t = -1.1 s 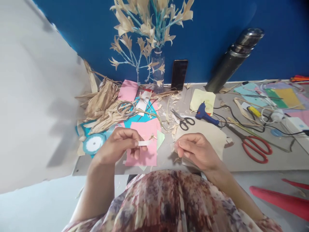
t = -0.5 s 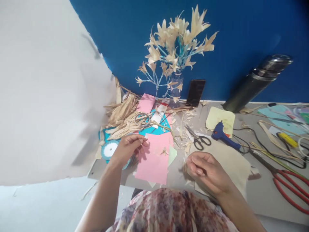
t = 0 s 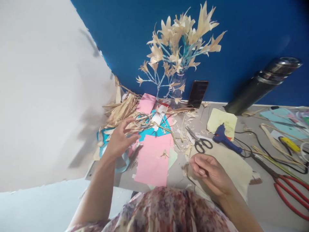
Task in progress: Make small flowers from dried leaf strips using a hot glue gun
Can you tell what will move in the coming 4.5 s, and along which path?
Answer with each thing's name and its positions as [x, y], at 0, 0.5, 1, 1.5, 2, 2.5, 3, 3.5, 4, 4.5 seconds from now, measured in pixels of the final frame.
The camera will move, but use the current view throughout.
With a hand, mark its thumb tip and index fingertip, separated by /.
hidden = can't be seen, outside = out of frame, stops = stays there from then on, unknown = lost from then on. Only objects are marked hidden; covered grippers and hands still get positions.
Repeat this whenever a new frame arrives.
small dried-leaf flower: [165, 154] [165, 154] [167, 148] [174, 153] [172, 161] [186, 167] [180, 156] [180, 150] [179, 144] [186, 138]
thin craft wire: [189, 163] [191, 166] [197, 165] [185, 153] [182, 155] [182, 158] [181, 161] [182, 156] [180, 151] hidden
left hand: [139, 132]/[135, 127] [159, 149]/[161, 151] [166, 149]/[166, 150] [173, 158]/[169, 153] [177, 166]/[181, 149] [183, 168]/[183, 159] [179, 164]/[176, 160] [179, 157]/[177, 157] [176, 147]/[175, 148] [177, 151]/[184, 142]
right hand: [195, 158]/[191, 165] [197, 161]/[194, 167] [202, 163]/[198, 168] [189, 152]/[184, 154] [188, 156]/[181, 156] [187, 162]/[182, 162] [186, 162]/[180, 161] [185, 158]/[180, 158] [182, 153]/[176, 153] [184, 149]/[180, 144]

